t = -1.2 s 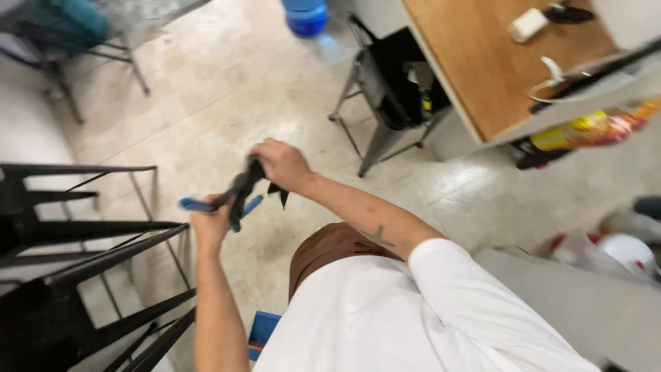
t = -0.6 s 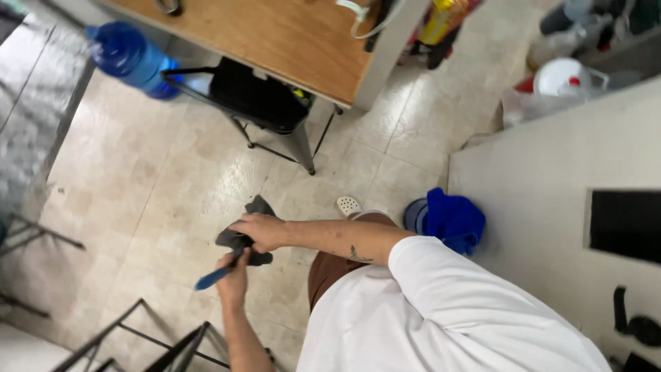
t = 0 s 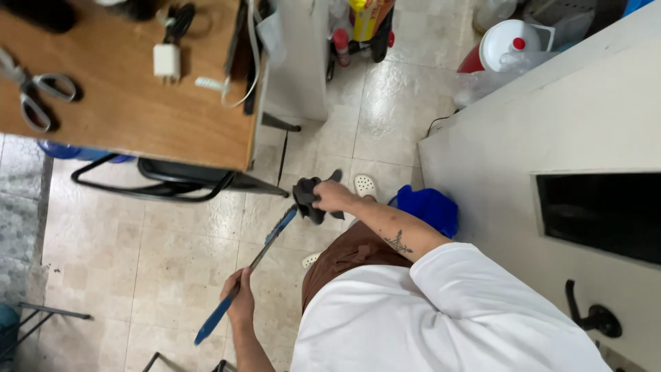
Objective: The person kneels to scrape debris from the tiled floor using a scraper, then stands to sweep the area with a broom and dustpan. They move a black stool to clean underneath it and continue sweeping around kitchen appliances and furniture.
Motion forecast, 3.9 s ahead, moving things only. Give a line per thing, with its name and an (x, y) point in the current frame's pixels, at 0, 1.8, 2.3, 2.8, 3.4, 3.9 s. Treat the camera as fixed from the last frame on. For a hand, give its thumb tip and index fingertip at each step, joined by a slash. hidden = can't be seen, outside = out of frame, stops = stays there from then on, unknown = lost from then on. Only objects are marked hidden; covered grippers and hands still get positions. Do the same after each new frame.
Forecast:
blue broom with metal handle: (255, 262) hidden hidden (433, 5) (470, 28) (426, 129)
dark gray cloth: (312, 197) outside outside outside hidden hidden
right hand: (311, 201)/(314, 198) outside outside outside outside (452, 69)/(432, 81)

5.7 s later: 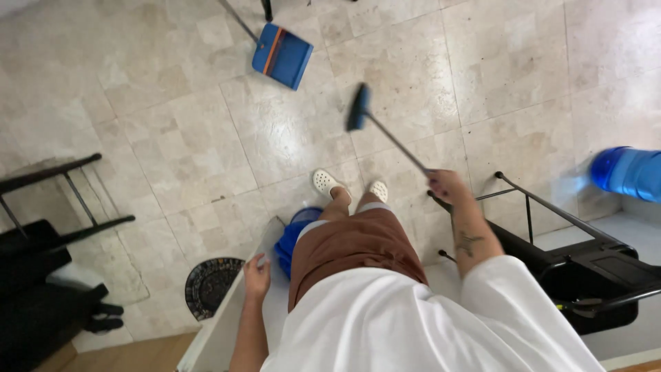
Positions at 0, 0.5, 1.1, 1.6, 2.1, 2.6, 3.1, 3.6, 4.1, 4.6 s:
blue broom with metal handle: (393, 139) (373, 114) (472, 63) (385, 73) (332, 11) (364, 7) (342, 27) (499, 99) (451, 187) (437, 268)
blue long-handled dustpan: (282, 56) (282, 56) (282, 56) outside (244, 4) (190, 58) (220, 44) (297, 43) (432, 62) (520, 89)
left hand: (267, 259)/(262, 253) (257, 152)/(235, 130) outside outside (144, 89)/(129, 100) (99, 131)/(87, 146) (108, 108)/(90, 125) (186, 82)/(165, 89) (343, 60)/(323, 57) (456, 39)/(446, 24)
right hand: (418, 170)/(416, 174) (411, 153)/(409, 152) (477, 110)/(478, 110) (417, 112)/(413, 113) (357, 63)/(358, 67) (382, 49)/(376, 49) (365, 83)/(364, 84) (495, 134)/(487, 137) (421, 248)/(425, 243) (413, 263)/(406, 265)

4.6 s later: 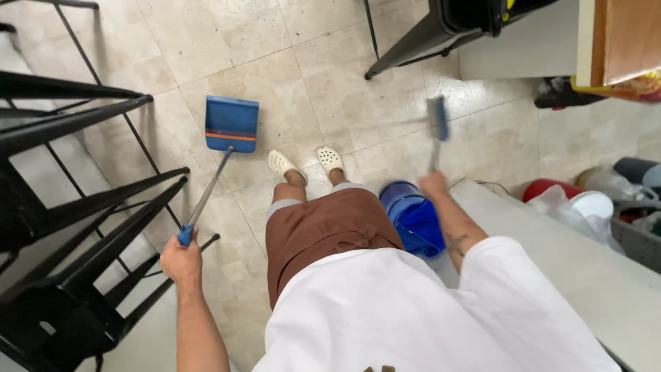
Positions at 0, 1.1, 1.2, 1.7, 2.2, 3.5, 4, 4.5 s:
blue broom with metal handle: (437, 150) (356, 145) (327, 135) (387, 200) (317, 135) (426, 201) (393, 134) (469, 181)
blue long-handled dustpan: (231, 124) (229, 116) (227, 118) (219, 113) (229, 115) (256, 105) (300, 87) (327, 86)
left hand: (196, 230)/(186, 246) (156, 168)/(141, 174) (157, 166)/(143, 172) (149, 160)/(134, 164) (156, 159)/(139, 163) (172, 143)/(154, 147) (235, 129)/(218, 134) (273, 115)/(258, 118)
right hand: (425, 184)/(428, 185) (340, 184)/(345, 184) (316, 184)/(324, 179) (372, 236)/(375, 232) (314, 190)/(318, 183) (407, 234)/(406, 232) (394, 178)/(391, 182) (460, 214)/(459, 216)

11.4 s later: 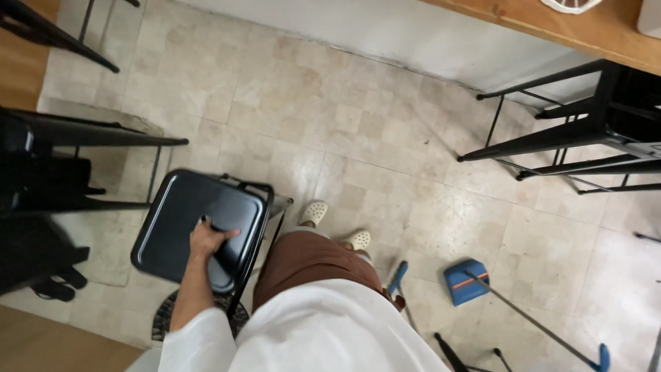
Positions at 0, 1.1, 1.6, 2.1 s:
blue broom with metal handle: (401, 289) (316, 109) (482, 202) (475, 195)
black metal stool: (201, 229) (148, 221) (234, 212) (357, 198)
left hand: (240, 233)/(214, 225) (165, 245)/(131, 248) unknown
right hand: (432, 364)/(433, 358) (330, 143)/(330, 144) (476, 234)/(475, 238) (481, 246)/(477, 243)

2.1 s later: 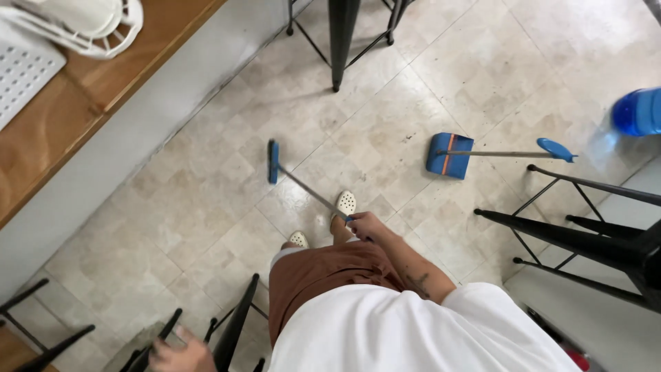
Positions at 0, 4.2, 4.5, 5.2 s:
blue broom with metal handle: (308, 190) hidden hidden (111, 250)
black metal stool: (344, 26) (219, 280) (191, 306) (166, 354)

